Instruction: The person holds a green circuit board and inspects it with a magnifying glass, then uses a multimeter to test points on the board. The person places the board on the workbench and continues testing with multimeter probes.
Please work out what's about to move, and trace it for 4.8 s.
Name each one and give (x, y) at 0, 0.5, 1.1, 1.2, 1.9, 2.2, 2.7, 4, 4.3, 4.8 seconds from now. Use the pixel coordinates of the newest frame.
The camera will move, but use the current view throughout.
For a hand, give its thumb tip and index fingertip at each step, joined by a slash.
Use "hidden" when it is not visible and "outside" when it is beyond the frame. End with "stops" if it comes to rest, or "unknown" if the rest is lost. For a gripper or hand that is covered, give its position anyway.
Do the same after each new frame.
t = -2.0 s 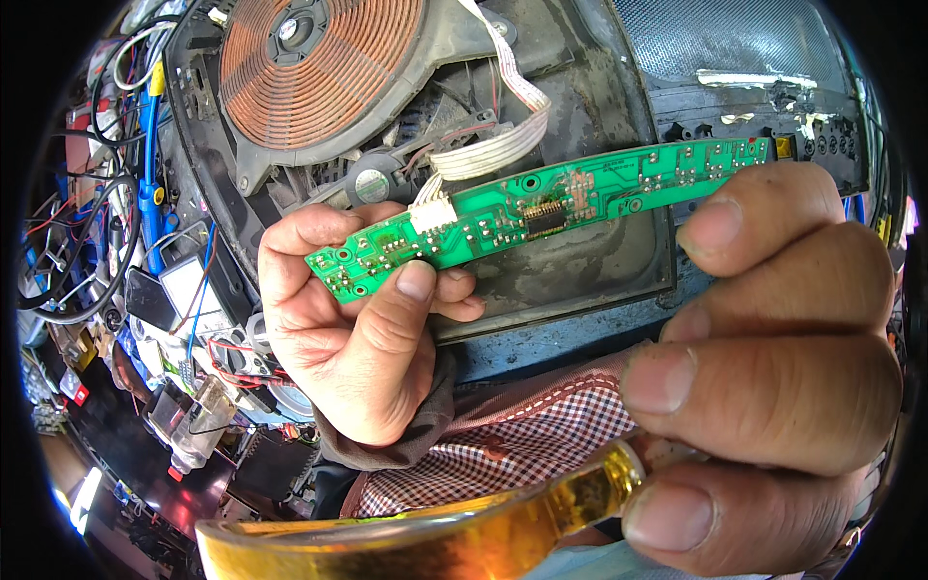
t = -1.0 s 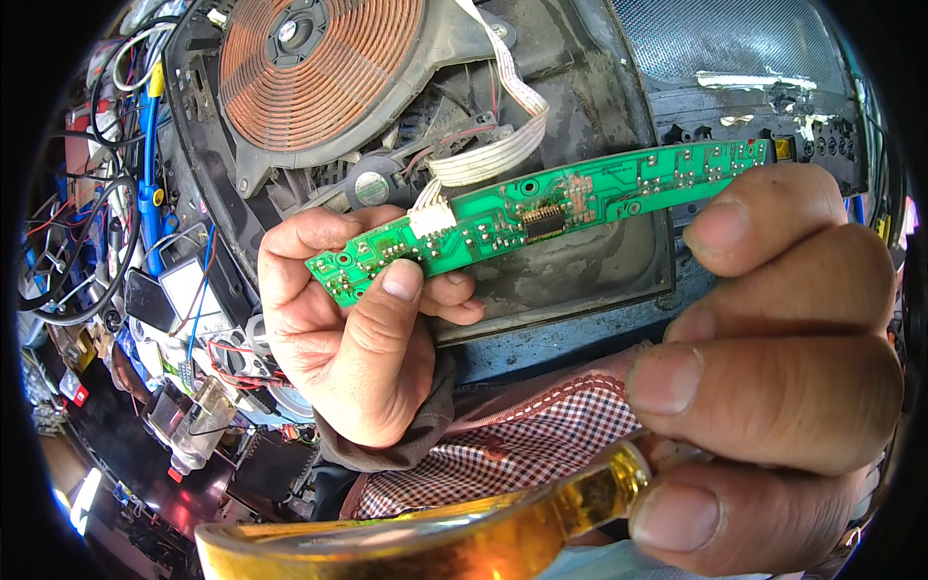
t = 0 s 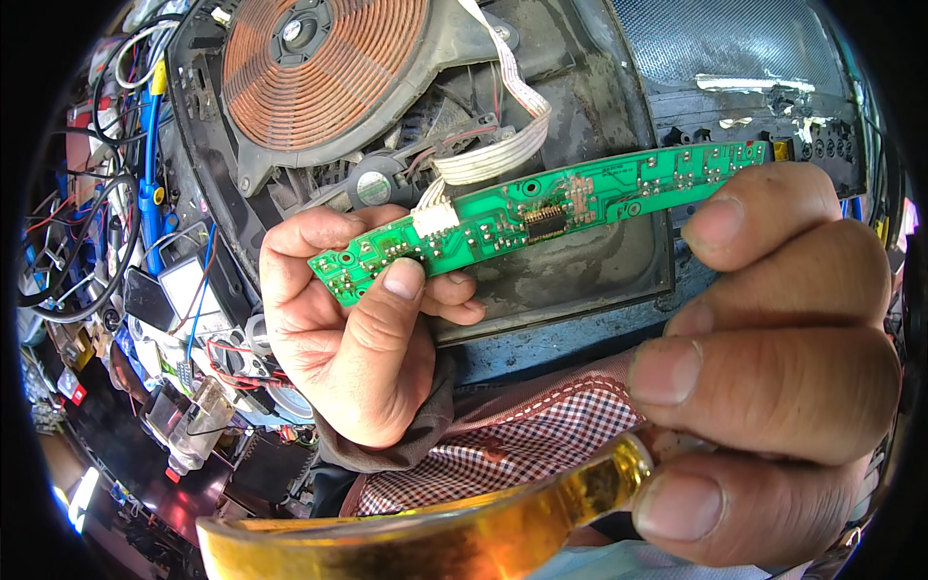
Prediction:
right hand: (618, 504)/(631, 534) (627, 520)/(639, 553) (634, 513)/(640, 547) (627, 500)/(632, 539) (630, 495)/(650, 533) (627, 500)/(646, 536) (621, 467)/(654, 536) (652, 510)/(673, 512) stops

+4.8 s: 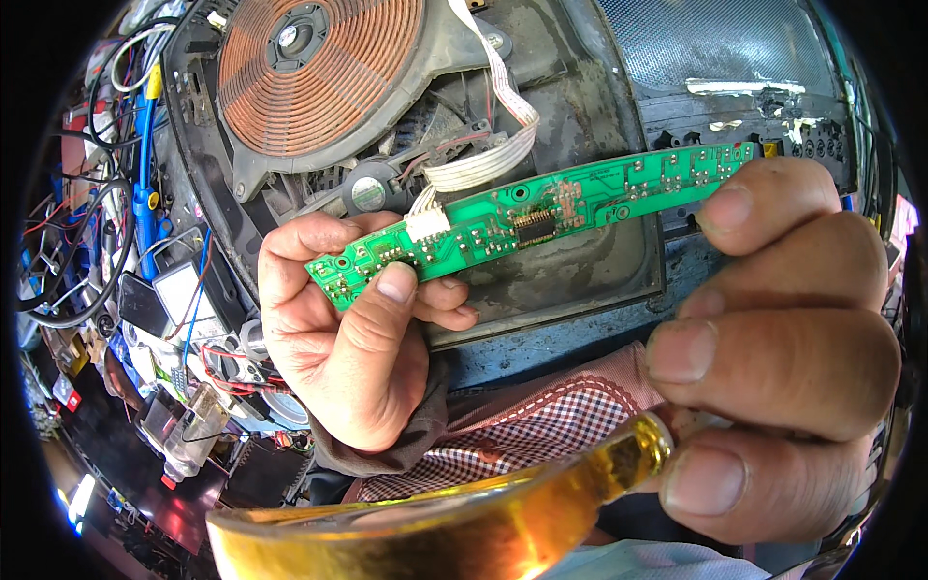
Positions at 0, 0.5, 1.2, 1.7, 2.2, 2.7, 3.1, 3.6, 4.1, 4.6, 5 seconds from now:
long green circuit board: (535, 216) (537, 212) (536, 214) (537, 211) (538, 210) (531, 218) (510, 145) (558, 112) (535, 139) (521, 153) (513, 150)
gold-rimmed magnifying glass: (432, 525) hidden hidden hidden (443, 507) (413, 441) hidden (871, 133) stops
white ribbon cable: (528, 122) (528, 119) (530, 121) (531, 119) (533, 118) (520, 124) (438, 58) (475, 29) (481, 52) (464, 70) (451, 57)
left hand: (383, 260)/(329, 206) (376, 257)/(330, 204) (369, 259)/(329, 209) (374, 259)/(330, 206) (374, 260)/(331, 206) (375, 267)/(338, 211) (376, 183)/(343, 148) (391, 162)/(357, 122) (422, 172)/(376, 136) (427, 171)/(384, 136) (432, 170)/(392, 134)

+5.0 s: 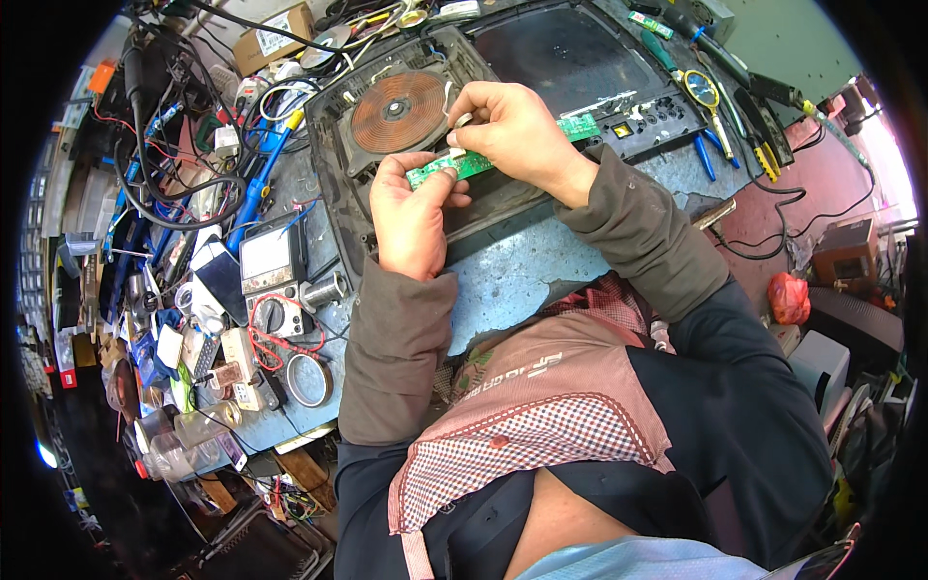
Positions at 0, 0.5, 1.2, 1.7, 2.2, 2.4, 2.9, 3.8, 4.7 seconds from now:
long green circuit board: (486, 159) (488, 149) (421, 99) (467, 133) (506, 134) (509, 146) (465, 166) (452, 172) (459, 170)
white ribbon cable: (458, 120) (467, 79) (490, 103) stops
soldering iron with yellow collar: (811, 109) (811, 109) (811, 109) (811, 109) (811, 109) (811, 109) (811, 109) (815, 161) (825, 120)
left hand: (451, 167)/(434, 155) (436, 169)/(426, 156) (348, 183)/(359, 161) (505, 202)/(465, 150) (569, 190)/(524, 155) (555, 202)/(509, 174) (471, 210)/(464, 195) (460, 218)/(456, 201) (466, 218)/(462, 200)
right hand: (454, 137)/(453, 128) (485, 69)/(495, 41) (716, 216)/(703, 231) (664, 235)/(671, 231) (621, 197)/(618, 171) (568, 216)/(546, 177) (529, 238)/(530, 192) (829, 167)/(820, 166) (836, 119)/(828, 114)

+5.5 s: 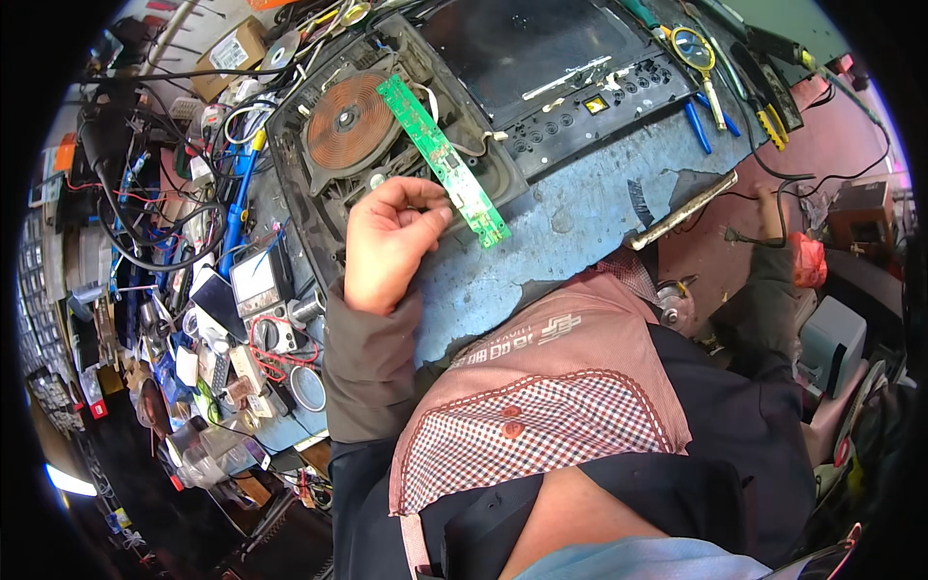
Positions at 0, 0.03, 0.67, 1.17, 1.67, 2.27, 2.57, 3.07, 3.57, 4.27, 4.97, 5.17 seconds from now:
black power cord: (776, 203) (767, 203) (741, 309) (808, 387) (798, 350) (820, 349) (778, 325) (713, 293) (690, 237) hidden hidden hidden
left hand: (447, 212)/(443, 195) (443, 209)/(441, 194) (648, 341)/(670, 284) (775, 412)/(792, 358) (772, 381)/(761, 355) (793, 371)/(769, 355) (774, 411)/(816, 329) (651, 319)/(632, 306) (641, 313)/(663, 254) (553, 304)/(554, 290) (306, 348)/(298, 346) (288, 340)/(292, 349)
right hand: (762, 185)/(758, 183) (747, 189)/(743, 188) (772, 321)/(761, 311) (788, 338)/(775, 323) (753, 353)/(758, 325) (751, 318)/(752, 311) (761, 345)/(750, 337) (818, 312)/(805, 288) (717, 251)/(704, 242) (726, 225)/(715, 218) (594, 317)/(574, 306) (512, 350)/(489, 347)

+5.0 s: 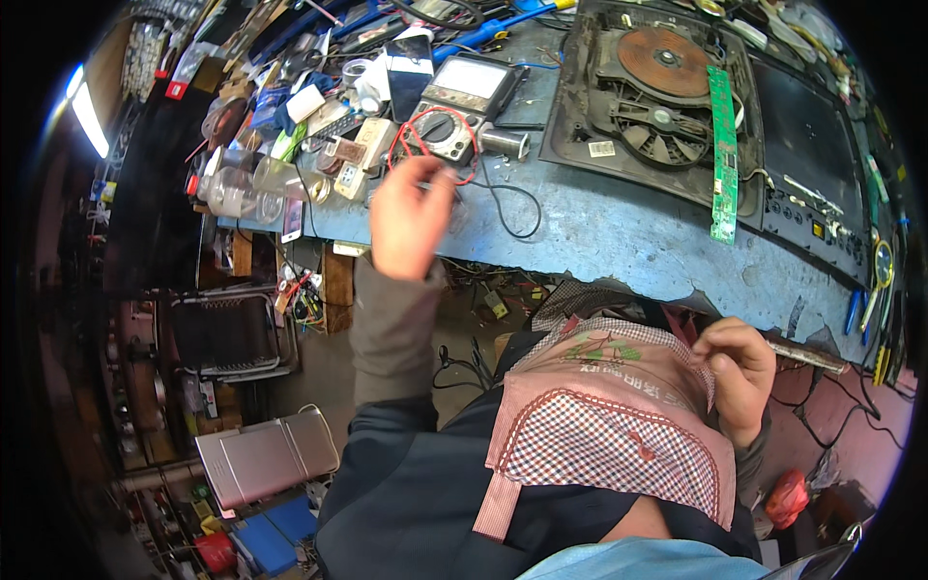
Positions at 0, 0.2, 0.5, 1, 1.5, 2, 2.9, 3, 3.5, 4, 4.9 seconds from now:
analog multimeter: (457, 109) (457, 109) (457, 109) (457, 109) (462, 86) (455, 106) (474, 100) (473, 100) (471, 100) stops
red test probe with lead: (402, 148) (404, 146) (394, 156) (663, 317) (700, 311) (746, 295) (714, 292) (712, 291) (711, 292) (718, 298) (741, 301)
black test probe with lead: (506, 96) (506, 96) (506, 96) (506, 96) (525, 106) (347, 143) (432, 101) (434, 97) (447, 111) (486, 193) (665, 323)
left hand: (457, 173)/(448, 166) (435, 156)/(426, 168) (437, 163)/(433, 157) (478, 142)/(492, 122) (512, 113)/(506, 101) (337, 120)/(346, 98) (462, 117)/(447, 100) (461, 117)/(451, 102) (459, 104)/(439, 87) (480, 276)/(491, 195) (660, 297)/(696, 282)
right hand: (713, 362)/(709, 340) (649, 329)/(637, 310) (610, 291)/(604, 262) (643, 306)/(637, 292) (679, 305)/(686, 291) (736, 314)/(736, 291) (701, 290)/(705, 274) (698, 291)/(702, 273) (695, 292)/(700, 274) (692, 293)/(709, 266) (726, 287)/(724, 275)

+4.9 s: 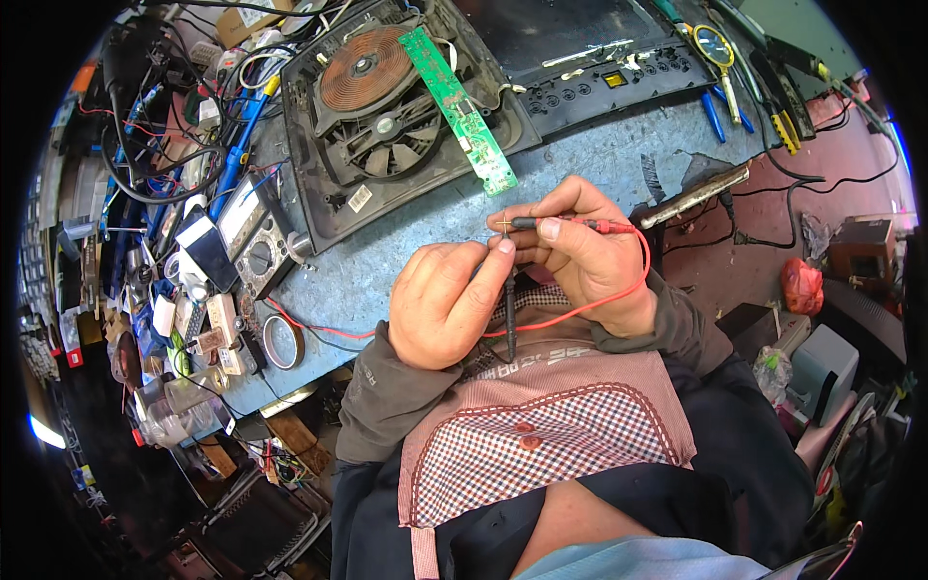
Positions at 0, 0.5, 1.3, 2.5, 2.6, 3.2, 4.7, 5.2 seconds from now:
red test probe with lead: (566, 225) (550, 142) (545, 161) stops
black test probe with lead: (510, 302) (441, 229) (443, 230) stops
left hand: (494, 280)/(507, 247) (471, 204)/(462, 179) (475, 213)/(468, 189) (480, 218)/(473, 193) (479, 216)/(474, 191) stops
right hand: (543, 223)/(534, 214) (519, 152)/(516, 124) (512, 165)/(508, 146) stops

